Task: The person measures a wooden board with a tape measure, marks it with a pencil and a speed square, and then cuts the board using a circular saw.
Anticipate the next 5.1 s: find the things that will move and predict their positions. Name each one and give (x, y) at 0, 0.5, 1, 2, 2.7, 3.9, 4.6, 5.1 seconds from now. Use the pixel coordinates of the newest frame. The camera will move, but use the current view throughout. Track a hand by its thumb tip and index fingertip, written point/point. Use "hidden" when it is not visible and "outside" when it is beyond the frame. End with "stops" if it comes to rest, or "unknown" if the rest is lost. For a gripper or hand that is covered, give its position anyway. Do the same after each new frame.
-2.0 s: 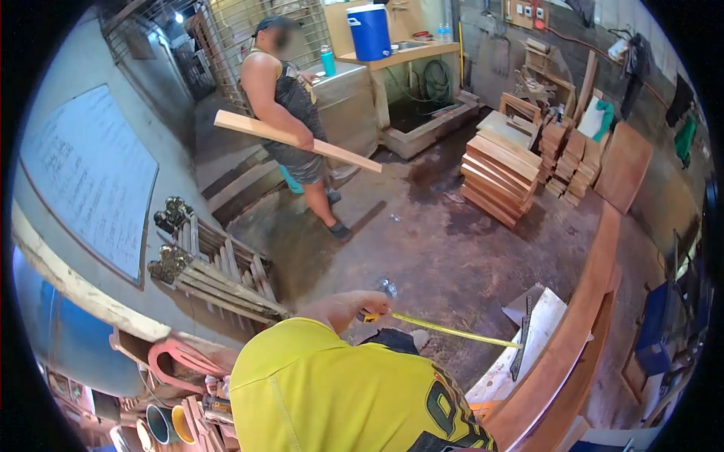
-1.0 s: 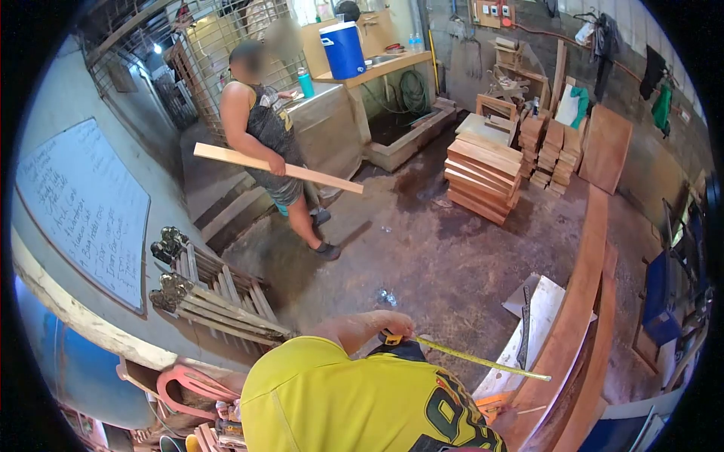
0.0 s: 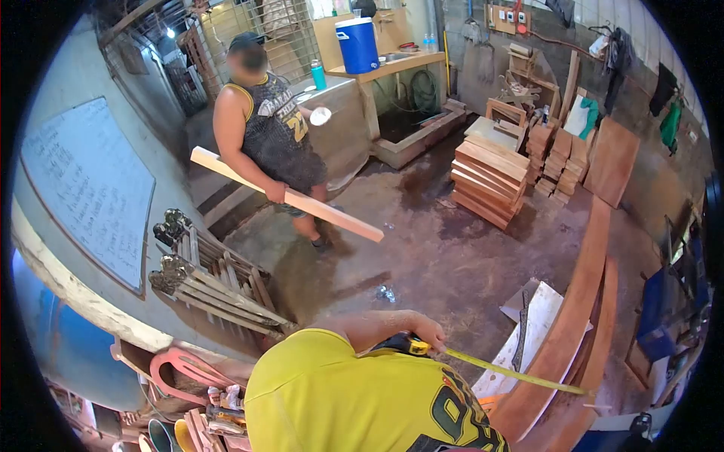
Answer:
yellow tape measure: (419, 345) (453, 358) (503, 311) (511, 409) (530, 376) (552, 326) (548, 332) (546, 333)
wooden pencil: (596, 407) outside outside outside outside (461, 394) (504, 419) (572, 359)
left hand: (443, 352)/(432, 351) (461, 369)/(457, 366) (505, 331)/(498, 328) (502, 421)/(503, 413) (525, 387)/(525, 381) (549, 340)/(553, 334) (545, 342)/(548, 336) (544, 341)/(546, 338)
right hand: (594, 395)/(589, 393) (590, 444)/(596, 440) outside outside outside (466, 384)/(465, 383) (504, 409)/(511, 399) (574, 355)/(572, 357)

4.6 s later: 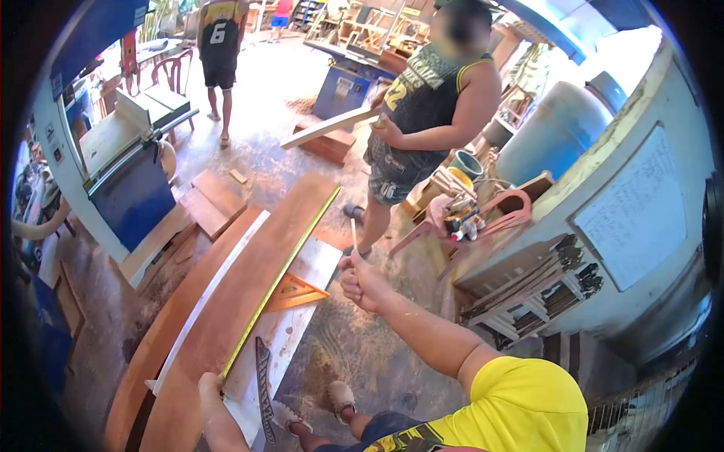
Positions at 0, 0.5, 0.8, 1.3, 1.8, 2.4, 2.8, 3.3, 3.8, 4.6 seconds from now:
yellow tape measure: (219, 390) (223, 389) (220, 389) (221, 389) (221, 391) (220, 393) (218, 395) (216, 395) (215, 389) (260, 324)
wooden pencil: (354, 237) (243, 319) (232, 396) (329, 411) (304, 419) (302, 398) (318, 348) (292, 252) (281, 249) (283, 247)
left hand: (222, 377)/(218, 384) (224, 377)/(220, 382) (225, 378)/(220, 384) (225, 377)/(222, 381) (223, 379)/(222, 383) (222, 380)/(218, 384) (222, 380)/(221, 390) (221, 378)/(220, 388) (221, 367)/(221, 380) (260, 304)/(254, 314)
right hand: (355, 250)/(342, 266) (238, 324)/(239, 324) (242, 411)/(258, 421) (332, 421)/(344, 421) (310, 429)/(320, 428) (307, 404)/(319, 407) (326, 356)/(329, 360) (294, 263)/(300, 264) (288, 259)/(293, 257) (291, 256)/(296, 254)

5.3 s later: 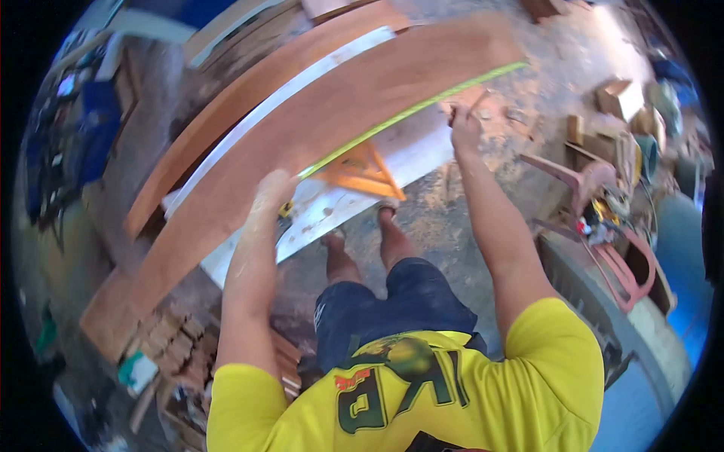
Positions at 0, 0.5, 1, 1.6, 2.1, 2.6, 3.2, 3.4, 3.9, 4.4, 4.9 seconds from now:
wooden pencil: (477, 103) (533, 72) (536, 71) (507, 105) (369, 118) (369, 117) (369, 119) (369, 118) (375, 113) (412, 196) (385, 187)
right hand: (461, 107)/(453, 109) (525, 67)/(525, 70) (526, 63)/(525, 63) (497, 95)/(481, 98) (350, 140)/(350, 135) (351, 138)/(353, 135) (350, 138)/(354, 135) (350, 139)/(354, 135) (352, 133)/(354, 131) (394, 178)/(399, 167) (379, 172)/(384, 157)

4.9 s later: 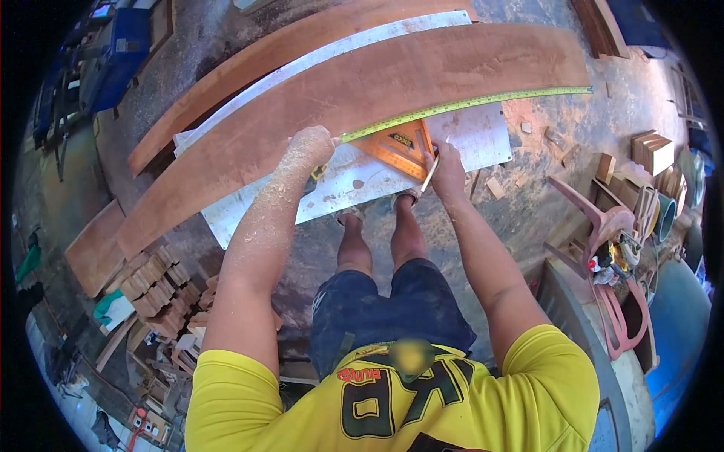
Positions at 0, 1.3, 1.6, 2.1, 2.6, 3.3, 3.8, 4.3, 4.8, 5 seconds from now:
yellow tape measure: (318, 172) (262, 217) (252, 214) (250, 208) stops
wooden pencil: (430, 174) (436, 200) (398, 171) (381, 136) (407, 139) (411, 144) (409, 145) (408, 146) (448, 160) (435, 147)
orange speed square: (404, 147) (402, 164) (377, 136) (367, 110) (370, 105) stops
left hand: (336, 142)/(323, 145) (266, 185)/(253, 193) (241, 188)/(237, 200) (317, 175)/(298, 150) (353, 144)/(356, 105) (357, 143)/(356, 103) (357, 142)/(357, 103) (357, 141)/(358, 102) (353, 144)/(356, 103) (353, 146)/(356, 103)
right hand: (427, 156)/(436, 142) (426, 181)/(423, 178) (381, 157)/(383, 156) (373, 126)/(372, 128) (393, 125)/(386, 134) (396, 124)/(386, 131) (397, 123)/(387, 131) (396, 123)/(391, 134) (430, 126)/(425, 118) (415, 129)/(416, 122)

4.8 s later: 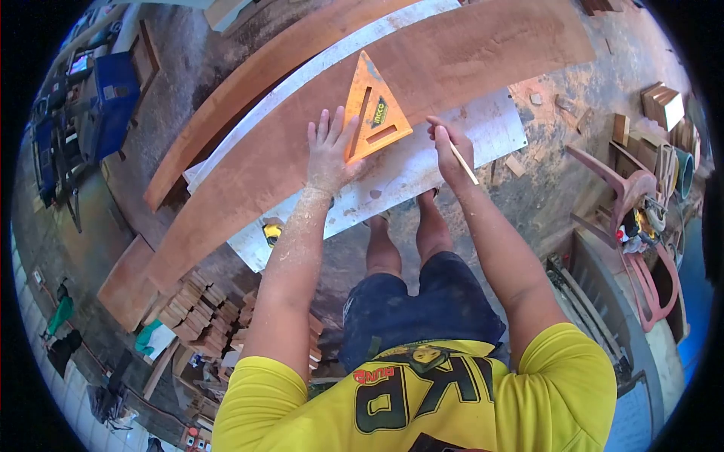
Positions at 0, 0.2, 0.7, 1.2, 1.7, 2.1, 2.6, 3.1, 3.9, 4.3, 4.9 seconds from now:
wooden pencil: (462, 162) (446, 150) (415, 100) (403, 82) (393, 71) (467, 213) (498, 161) (523, 91) hidden hidden (596, 107)
orange speed square: (373, 113) (373, 112) (372, 111) (372, 112) (373, 111) (373, 112) (368, 118) (377, 106) (557, 35) stops
long wide wooden board: (327, 115) (327, 115) (327, 115) (327, 115) (327, 115) (327, 115) (327, 115) (358, 104) (432, 52) (452, 68) (364, 89)
left hand: (362, 158)/(356, 117) (362, 160)/(356, 117) (361, 160)/(356, 116) (362, 161)/(356, 117) (362, 161)/(356, 116) (364, 160)/(355, 118) (324, 193)/(293, 169) (364, 107)/(330, 71) (477, 33)/outside (573, 27)/outside (483, 117)/(481, 80)
right hand: (437, 130)/(431, 121) (423, 133)/(422, 125) (389, 86)/(390, 82) (376, 68)/(377, 64) (372, 58)/(375, 56) (446, 202)/(446, 199) (477, 148)/(479, 148) (547, 60)/(537, 73) (579, 33)/(562, 36) (628, 49)/(613, 44) (603, 88)/(604, 88)

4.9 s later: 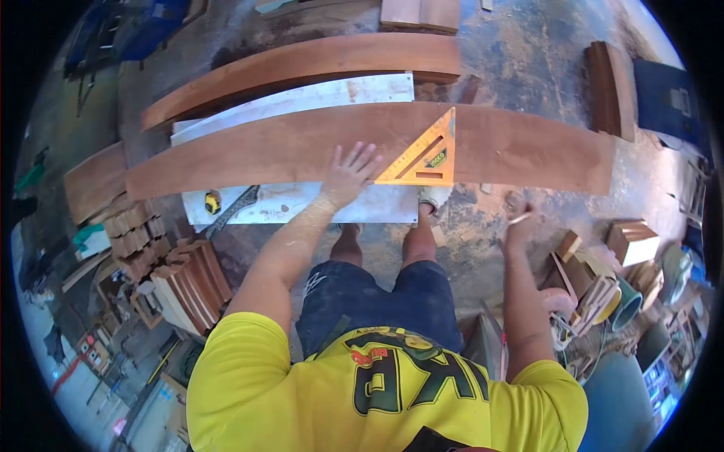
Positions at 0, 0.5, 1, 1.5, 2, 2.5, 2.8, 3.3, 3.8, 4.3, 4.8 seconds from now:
yellow tape measure: (213, 202) (213, 202) (211, 201) (243, 244) (288, 260) (269, 256) (311, 204) (379, 184) (374, 185) (377, 181) (336, 239)
wooden pencil: (520, 217) (416, 176) (308, 186) (315, 195) (318, 183) stops
orange speed square: (428, 156) (376, 156) (264, 168) (278, 162) stops
left hand: (373, 188)/(382, 159) (250, 210)/(233, 192) (215, 207)/(200, 195) (229, 237)/(244, 226) (289, 264)/(298, 255) (285, 254)/(281, 260) (336, 197)/(328, 202) (405, 177)/(394, 181) (395, 179)/(381, 175) (396, 175)/(384, 170) (357, 224)/(350, 219)
right hand: (518, 203)/(524, 203) (383, 172)/(408, 158) (272, 192)/(281, 179) (306, 208)/(316, 193) (316, 254)/(325, 253) (481, 199)/(473, 200) (475, 178)/(463, 184) (531, 181)/(523, 187) (518, 181)/(512, 188) (517, 180)/(511, 188) (410, 202)/(410, 205)

